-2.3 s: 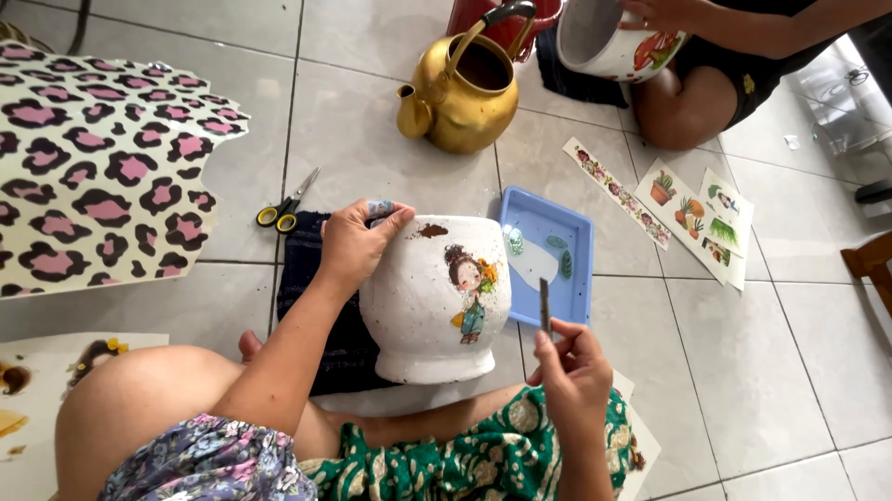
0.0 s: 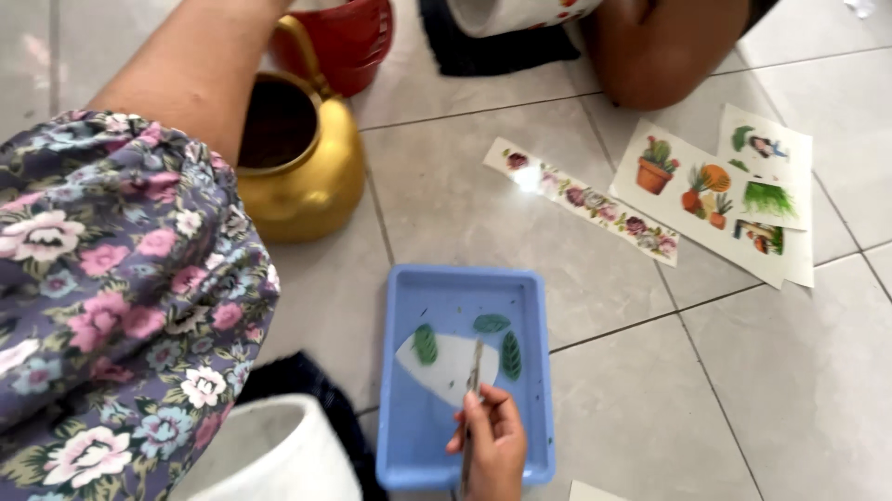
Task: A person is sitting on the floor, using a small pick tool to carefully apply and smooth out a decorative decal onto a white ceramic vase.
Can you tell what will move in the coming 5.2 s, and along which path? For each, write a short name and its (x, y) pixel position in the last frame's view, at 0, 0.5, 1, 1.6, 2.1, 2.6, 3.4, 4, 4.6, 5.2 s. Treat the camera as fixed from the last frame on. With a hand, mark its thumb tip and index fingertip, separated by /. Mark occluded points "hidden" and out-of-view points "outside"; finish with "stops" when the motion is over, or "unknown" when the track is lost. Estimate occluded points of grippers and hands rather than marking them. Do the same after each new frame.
white ceramic vase with girl decal: (272, 466) (272, 466) (310, 443) (321, 422) (296, 426) (290, 430) (301, 421) (305, 418) (299, 426) (294, 430)
slim metal craft knife: (471, 406) (458, 431) outside outside outside outside outside outside outside outside
right hand: (470, 402)/(475, 391) (462, 415)/(462, 406) outside outside outside outside outside outside outside outside

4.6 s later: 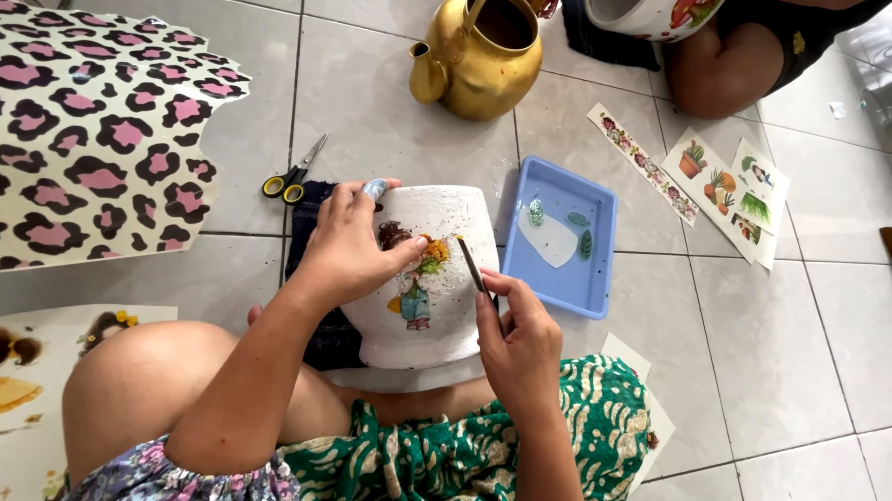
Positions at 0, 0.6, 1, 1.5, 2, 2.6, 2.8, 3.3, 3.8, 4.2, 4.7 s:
white ceramic vase with girl decal: (420, 274) (419, 272) (423, 273) (422, 275) (425, 275) (424, 278) (427, 279) (432, 279) stops
slim metal craft knife: (478, 280) (470, 272) (476, 276) (474, 294) (461, 308) (443, 345) (463, 344) (450, 349) (448, 372) (459, 370) (459, 373)
left hand: (418, 248)/(390, 187) (419, 236)/(390, 186) (450, 235)/(398, 185) (450, 243)/(390, 186) (457, 258)/(392, 184) (441, 265)/(394, 180) (453, 272)/(405, 183) (466, 272)/(418, 184) stops
right hand: (482, 303)/(481, 286) (474, 284)/(472, 274) (479, 286)/(476, 280) (479, 314)/(481, 301) (460, 326)/(463, 322) (445, 325)/(456, 327) (460, 321)/(469, 319) (452, 325)/(468, 326) (450, 355)/(462, 355) (451, 370)/(465, 366) (452, 372)/(461, 372)

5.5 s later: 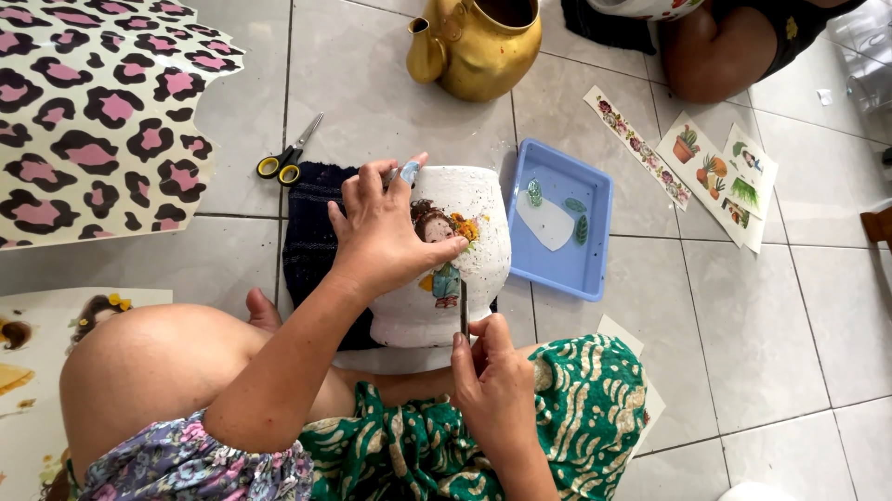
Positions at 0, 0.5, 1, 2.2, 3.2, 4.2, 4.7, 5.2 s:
slim metal craft knife: (464, 331) (468, 336) (469, 339) (510, 298) (514, 300) (511, 318) (503, 318) (500, 299)
left hand: (462, 247)/(413, 160) (463, 247)/(414, 158) (455, 303)/(430, 157) stops
right hand: (458, 342)/(466, 339) (463, 348)/(470, 340) (462, 350)/(472, 343) (503, 300)/(496, 292) (513, 304)/(508, 300) (510, 336)/(513, 321) (502, 335)/(504, 322) (501, 317)/(504, 307)

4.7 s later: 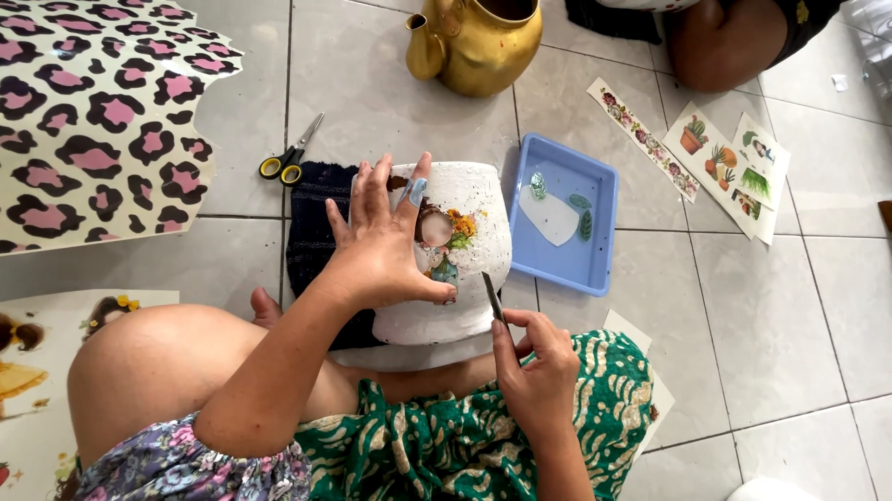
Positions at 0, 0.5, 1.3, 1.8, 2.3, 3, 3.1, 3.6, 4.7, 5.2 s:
slim metal craft knife: (499, 313) (495, 295) (505, 269) (522, 261) (569, 294) (575, 299) (577, 299) (571, 299) (468, 296) (462, 291)
left hand: (451, 300)/(422, 157) (449, 299)/(422, 158) (450, 293)/(425, 153) (449, 296)/(424, 152) (506, 270)/(516, 197) (510, 229)/(535, 213) (526, 203)/(529, 192) (414, 132)/(413, 78) (393, 207)/(393, 194) (419, 244)/(414, 218)
right hand: (498, 330)/(500, 317) (496, 313)/(499, 302) (505, 279)/(507, 270) (522, 273)/(519, 264) (571, 284)/(568, 277) (580, 286)/(576, 280) (581, 286)/(576, 280) (576, 288)/(569, 280) (470, 312)/(469, 285) (463, 307)/(463, 283)

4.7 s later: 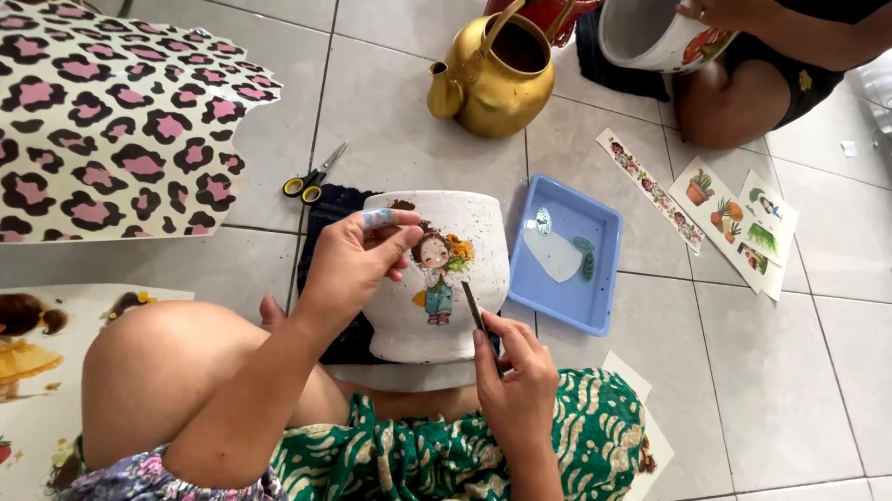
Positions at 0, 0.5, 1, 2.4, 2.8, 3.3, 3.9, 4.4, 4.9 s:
slim metal craft knife: (479, 324) (474, 319) (508, 320) (472, 316) (475, 315) (484, 321) (479, 340) (484, 316) (487, 312)
left hand: (417, 236)/(418, 224) (437, 272)/(435, 247) (423, 247)/(427, 233) (402, 237)/(411, 224) (410, 246)/(417, 229) (442, 273)/(426, 243) stops
right hand: (480, 339)/(482, 314) (474, 334)/(475, 311) (505, 336)/(510, 314) (471, 330)/(472, 307) (476, 330)/(472, 305) (486, 334)/(482, 312) (481, 359)/(482, 341) (485, 326)/(481, 305) (488, 321)/(486, 301)

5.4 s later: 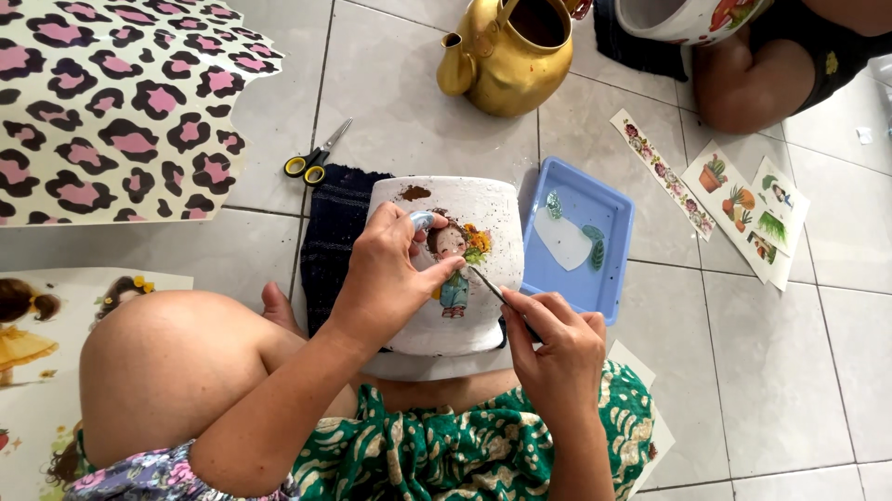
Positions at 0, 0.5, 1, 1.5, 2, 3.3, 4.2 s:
slim metal craft knife: (505, 301) (526, 283) (524, 246) (534, 232) (530, 268) (575, 300) (619, 261)
left hand: (454, 264)/(440, 227) (461, 264)/(441, 225) (462, 263)/(442, 227) (461, 264)/(442, 227) (460, 266)/(442, 227) (477, 346)/(496, 345) (394, 198)/(374, 172)
right hand: (508, 309)/(503, 293) (527, 284)/(519, 279) (528, 242)/(526, 247) (540, 223)/(535, 228) (536, 265)/(530, 270) (570, 305)/(571, 288) (616, 256)/(619, 245)

